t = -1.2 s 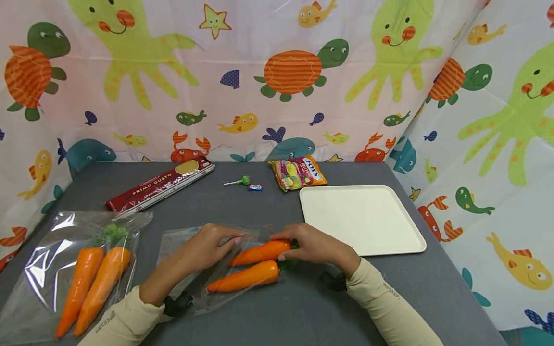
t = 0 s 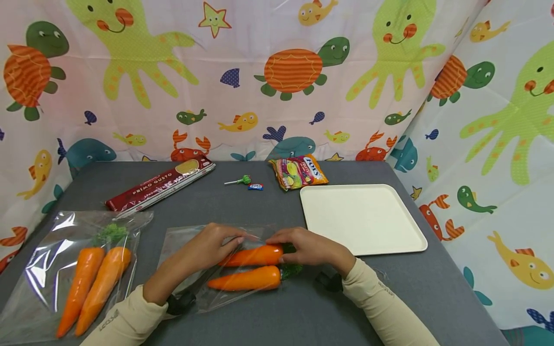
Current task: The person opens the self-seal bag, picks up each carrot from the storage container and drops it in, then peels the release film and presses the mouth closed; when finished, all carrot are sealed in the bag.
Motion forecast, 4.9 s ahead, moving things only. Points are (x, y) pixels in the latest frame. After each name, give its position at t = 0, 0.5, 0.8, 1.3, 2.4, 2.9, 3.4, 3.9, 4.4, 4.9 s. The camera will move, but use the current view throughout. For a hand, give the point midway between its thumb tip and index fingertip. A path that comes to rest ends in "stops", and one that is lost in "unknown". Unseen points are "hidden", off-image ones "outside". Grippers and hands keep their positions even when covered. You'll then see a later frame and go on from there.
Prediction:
orange toy carrot: (255, 257) (252, 258) (253, 254) (252, 253) (252, 253) (252, 253) (252, 253) (252, 253) (250, 251) (252, 241)
orange toy carrot: (248, 280) (248, 280) (248, 280) (248, 280) (248, 280) (248, 280) (248, 280) (248, 280) (248, 276) (253, 266)
left hand: (252, 238) (252, 239) (252, 240) (253, 240) (251, 239) (252, 240) (255, 223) (266, 220) (260, 221) (251, 209)
right hand: (274, 251) (273, 252) (279, 247) (296, 264) (287, 280) (279, 292) (280, 292) (279, 290) (283, 284) (290, 262)

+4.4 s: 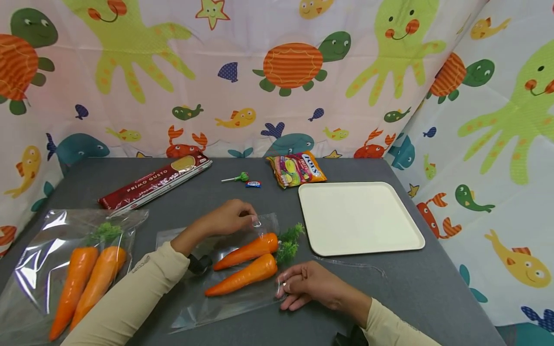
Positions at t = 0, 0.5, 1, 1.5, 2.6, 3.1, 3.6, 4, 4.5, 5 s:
orange toy carrot: (249, 251) (251, 240) (253, 230) (253, 238) (251, 250) (250, 254) (250, 255) (252, 252) (257, 249) (258, 254)
orange toy carrot: (247, 276) (253, 266) (264, 252) (270, 252) (272, 253) (271, 255) (273, 255) (275, 251) (280, 247) (281, 249)
clear self-seal bag: (222, 270) (227, 270) (239, 259) (248, 256) (245, 245) (246, 245) (249, 241) (251, 236) (254, 229) (258, 230)
left hand: (259, 219) (250, 207) (249, 196) (238, 197) (225, 191) (224, 192) (221, 189) (221, 190) (221, 195) (228, 201)
right hand: (282, 283) (289, 261) (297, 229) (305, 218) (312, 204) (312, 201) (317, 195) (323, 190) (331, 185) (329, 185)

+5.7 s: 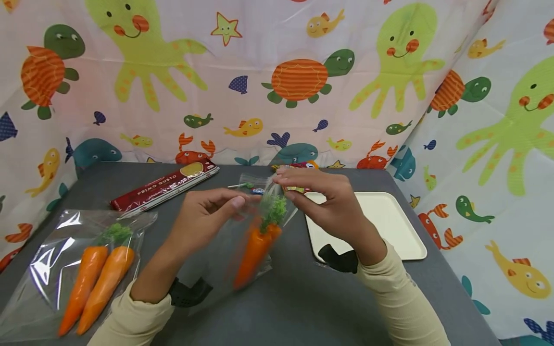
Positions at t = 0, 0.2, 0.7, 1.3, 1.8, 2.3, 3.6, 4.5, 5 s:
orange toy carrot: (253, 252) (254, 251) (260, 253) (261, 254) stops
orange toy carrot: (266, 245) (267, 245) hidden hidden hidden (278, 252) stops
clear self-seal bag: (244, 245) (244, 245) (250, 247) (251, 248) (254, 248) stops
left hand: (251, 199) (254, 200) (261, 206) (263, 209) (269, 211) stops
right hand: (283, 190) (273, 192) (274, 195) (277, 198) (281, 200) (286, 198) (287, 198) (274, 202) (279, 199)

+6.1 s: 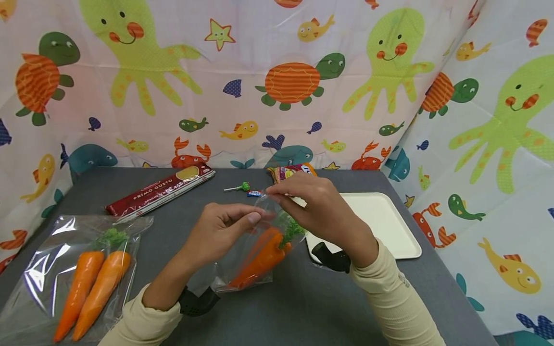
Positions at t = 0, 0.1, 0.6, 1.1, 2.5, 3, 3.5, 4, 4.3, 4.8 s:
thin release film strip: hidden hidden hidden hidden (286, 195) (288, 195) (292, 194) (300, 191) (307, 189) (320, 190)
left hand: (267, 215) (267, 215) (267, 216) (267, 215) (260, 210) (257, 209) (250, 206) (247, 203) stops
right hand: (273, 200) (274, 200) (276, 198) (278, 195) (298, 180) (295, 183) (306, 180) (321, 180) (332, 180) (346, 181)

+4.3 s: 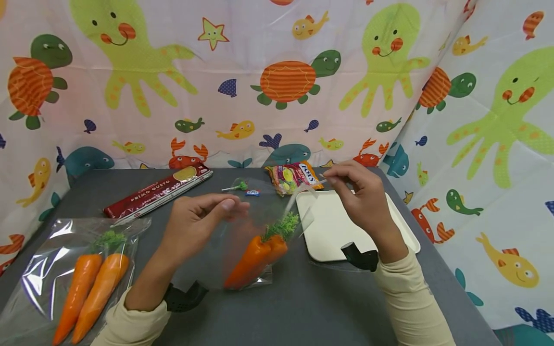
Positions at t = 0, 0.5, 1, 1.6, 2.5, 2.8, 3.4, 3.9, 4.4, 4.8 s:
orange toy carrot: (249, 259) (250, 260) (251, 260) (248, 260) (245, 258) (244, 258) (234, 261) (234, 262) (237, 261) (238, 260)
orange toy carrot: (270, 255) (271, 256) (272, 256) (270, 257) (266, 256) (266, 256) (248, 251) (250, 250) stops
clear self-seal bag: (248, 241) (249, 241) (250, 241) (247, 241) (243, 240) (242, 240) (232, 242) stops
thin release film strip: (303, 188) (317, 188) (332, 188) (338, 189) (339, 196) (343, 198) (346, 223) (337, 265) (352, 273) (358, 278)
left hand: (242, 203) (241, 203) (241, 202) (235, 204) (231, 204) (231, 205) (232, 205) (232, 204) (234, 204) (237, 203)
right hand: (328, 179) (342, 180) (356, 178) (370, 179) (390, 183) (394, 185) (383, 207) (366, 241) (381, 252) (389, 264)

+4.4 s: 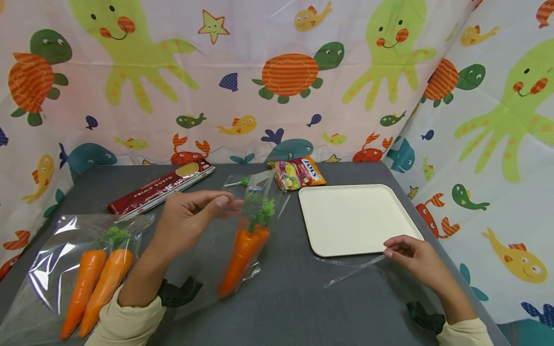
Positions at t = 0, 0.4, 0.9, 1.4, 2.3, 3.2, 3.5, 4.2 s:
orange toy carrot: (239, 258) (240, 256) (239, 257) (238, 254) (237, 254) (260, 243) (267, 257) (266, 242)
orange toy carrot: (255, 247) (256, 247) (256, 249) (257, 249) (257, 258) (281, 244) (289, 259) (286, 242)
clear self-seal bag: (237, 237) (238, 237) (239, 237) (239, 237) (245, 240) (255, 232) (259, 237) (259, 229)
left hand: (235, 200) (239, 200) (238, 200) (240, 199) (241, 199) (233, 190) (227, 189) (221, 192)
right hand: (385, 248) (393, 260) (410, 240) (348, 213) (299, 227) (325, 202) (328, 201) (321, 192)

